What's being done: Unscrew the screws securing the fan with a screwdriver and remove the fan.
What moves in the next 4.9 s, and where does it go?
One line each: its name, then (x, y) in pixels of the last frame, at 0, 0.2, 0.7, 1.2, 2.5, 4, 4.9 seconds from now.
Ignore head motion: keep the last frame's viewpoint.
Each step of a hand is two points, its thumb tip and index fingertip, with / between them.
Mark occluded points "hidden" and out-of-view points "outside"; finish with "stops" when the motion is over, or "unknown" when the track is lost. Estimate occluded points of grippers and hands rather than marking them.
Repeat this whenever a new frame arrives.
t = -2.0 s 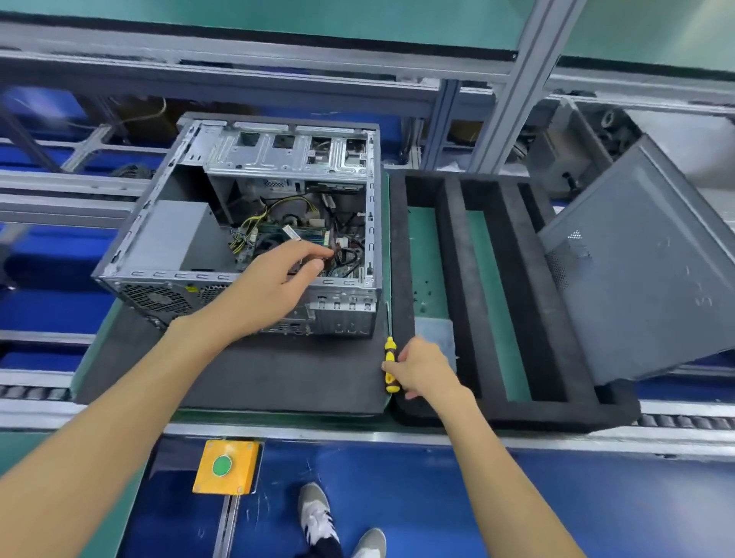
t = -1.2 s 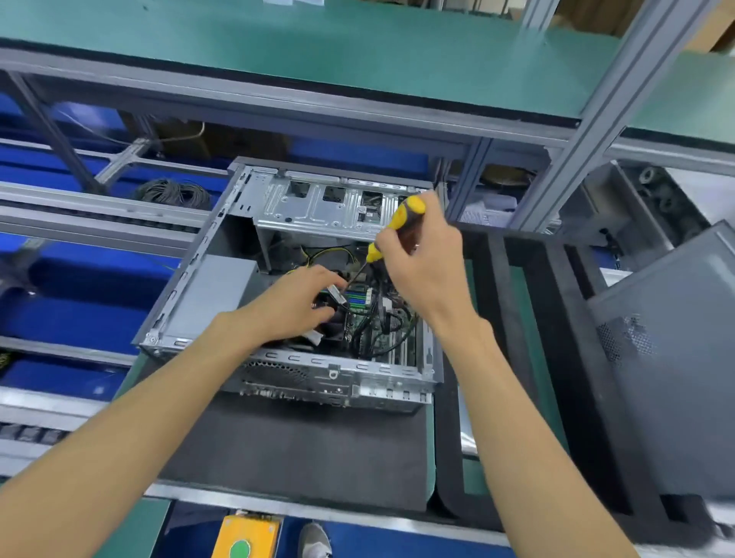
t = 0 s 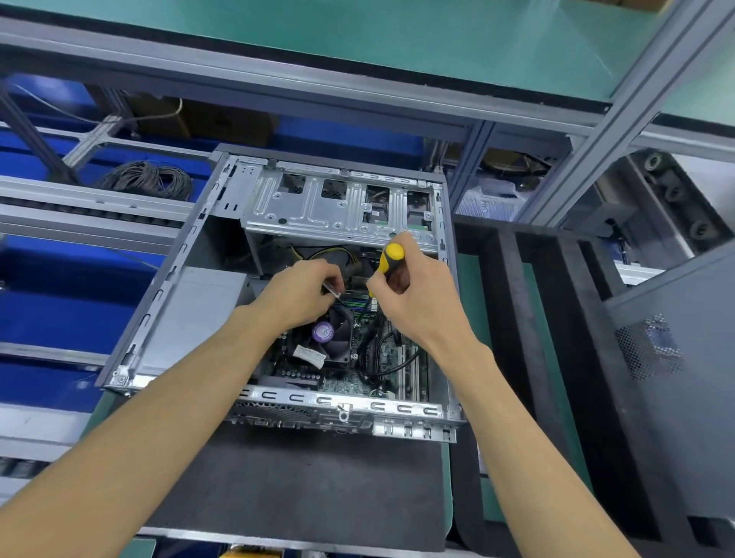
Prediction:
yellow and black screwdriver: (384, 270) (382, 270) (381, 278) (372, 281) hidden (354, 300) (361, 297)
left hand: (333, 294)/(341, 294) (331, 294)/(341, 295) (332, 275)/(347, 268) (378, 276)/(384, 267) (381, 263)/(364, 262) (355, 293)/(349, 282) (370, 280)/(354, 279)
right hand: (374, 274)/(390, 269) (372, 277)/(384, 271) (369, 289)/(365, 292) (346, 294)/(355, 283) (354, 290)/(367, 299) (415, 263)/(401, 245) (425, 261)/(401, 253)

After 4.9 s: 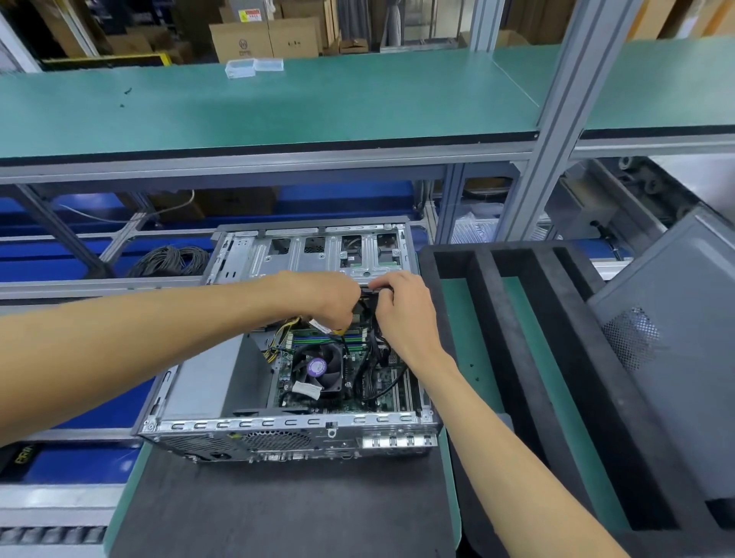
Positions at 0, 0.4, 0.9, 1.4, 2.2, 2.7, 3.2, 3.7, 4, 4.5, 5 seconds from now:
yellow and black screwdriver: (340, 331) (335, 334) (327, 337) (323, 352) (340, 362) hidden hidden hidden (337, 361) (331, 368) (334, 371)
left hand: (347, 316)/(331, 316) (346, 327)/(327, 313) (321, 333)/(314, 327) (320, 351)/(310, 349) (334, 354)/(345, 355) (343, 366)/(343, 354) (351, 354)/(334, 351) (358, 355)/(348, 345) (332, 351)/(337, 340) (332, 355)/(330, 342) (327, 361)/(342, 339)
right hand: (390, 292)/(370, 288) (389, 291)/(370, 289) (357, 337)/(340, 344) (356, 331)/(342, 337) (359, 338)/(367, 353) (366, 339)/(361, 344) (361, 332)/(361, 342) (366, 338)/(365, 345) (364, 334)/(358, 343) (359, 330)/(349, 342) (360, 333)/(348, 342)

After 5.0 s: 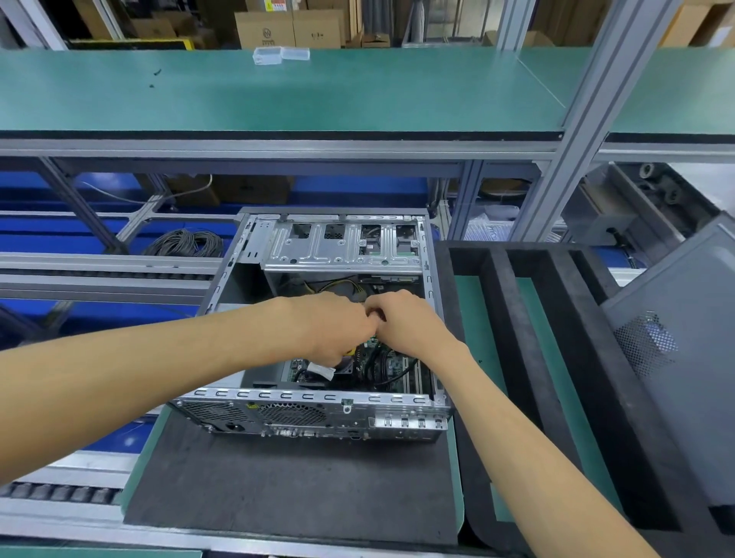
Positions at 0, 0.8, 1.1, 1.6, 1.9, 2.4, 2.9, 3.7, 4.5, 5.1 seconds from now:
left hand: (345, 341)/(360, 321) (349, 322)/(351, 329) (346, 332)/(338, 331) (359, 329)/(360, 332) (368, 333)/(358, 324) (346, 324)/(339, 324) (355, 329)/(369, 329) (349, 327)/(371, 321) (347, 320)/(364, 321) (348, 332)/(335, 322)

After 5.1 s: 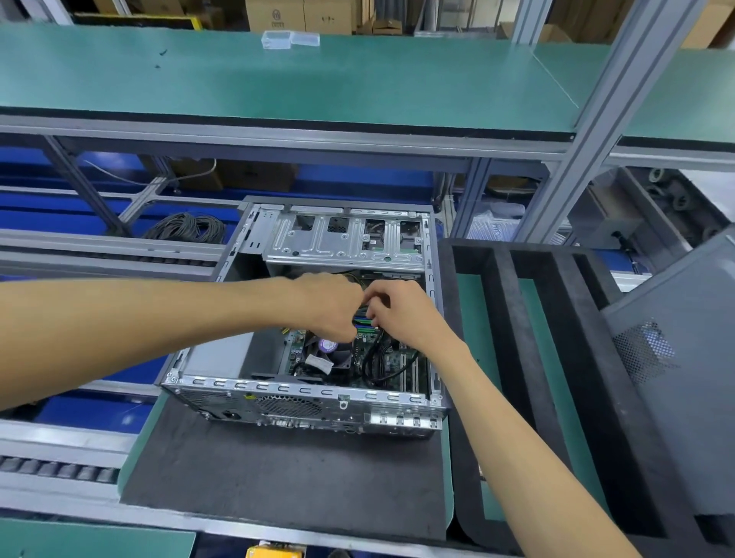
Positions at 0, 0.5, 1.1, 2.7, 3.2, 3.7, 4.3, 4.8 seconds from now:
yellow and black screwdriver: hidden hidden (282, 291) hidden (295, 304) (289, 309) (287, 312) (286, 315)
left hand: (348, 328)/(336, 317) (373, 324)/(364, 319) (282, 289)/(280, 287) unknown
right hand: (378, 300)/(361, 308) (387, 309)/(380, 315) (306, 375)/(312, 308) stops

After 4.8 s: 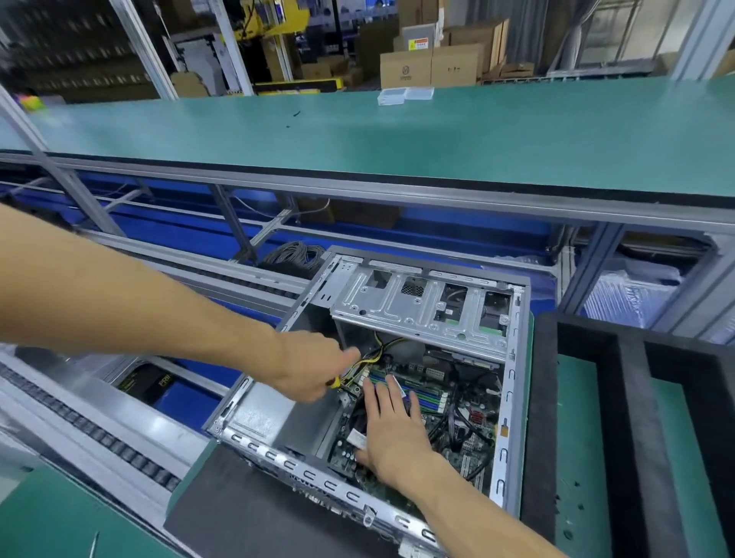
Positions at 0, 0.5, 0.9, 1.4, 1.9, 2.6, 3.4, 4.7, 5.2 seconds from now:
left hand: (321, 380)/(331, 365) (343, 362)/(348, 357) (334, 373)/(331, 367) (342, 359)/(327, 353) (330, 356)/(348, 352) (330, 387)/(315, 374) (342, 367)/(321, 368) (355, 366)/(351, 361) (334, 368)/(330, 358)

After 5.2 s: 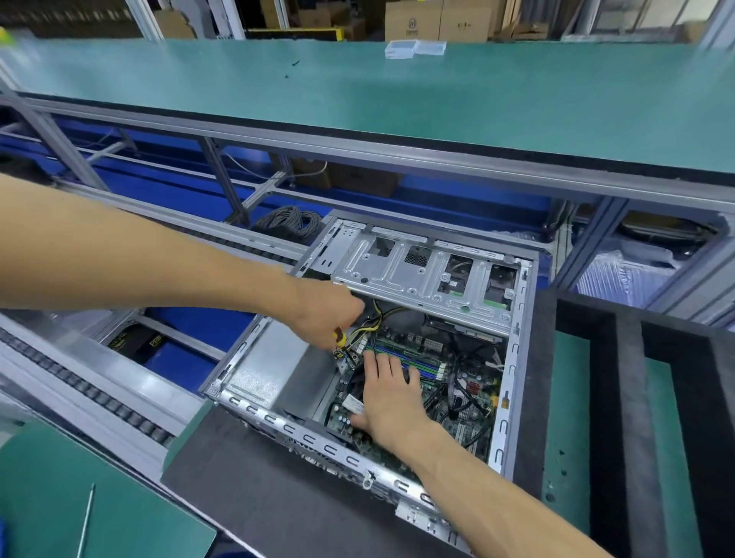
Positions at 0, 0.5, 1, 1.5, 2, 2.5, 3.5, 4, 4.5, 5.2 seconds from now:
yellow and black screwdriver: (340, 339) (337, 341) (339, 341) (342, 341) (332, 344) (322, 347) (313, 372) (317, 376) (322, 378) (332, 395)
left hand: (334, 336)/(331, 325) (338, 335)/(333, 336) (349, 326)/(355, 332) (347, 333)/(332, 329) (349, 334)/(351, 330) (327, 350)/(316, 334) (312, 368)/(300, 359) (316, 370)/(306, 363) (329, 367)/(307, 359) (322, 363)/(318, 365)
right hand: (348, 411)/(371, 342) (347, 411)/(371, 342) (346, 412)/(372, 342) (347, 411)/(371, 342) (347, 410)/(372, 343) (348, 410)/(372, 342) (346, 412)/(368, 345) (348, 413)/(355, 344) stops

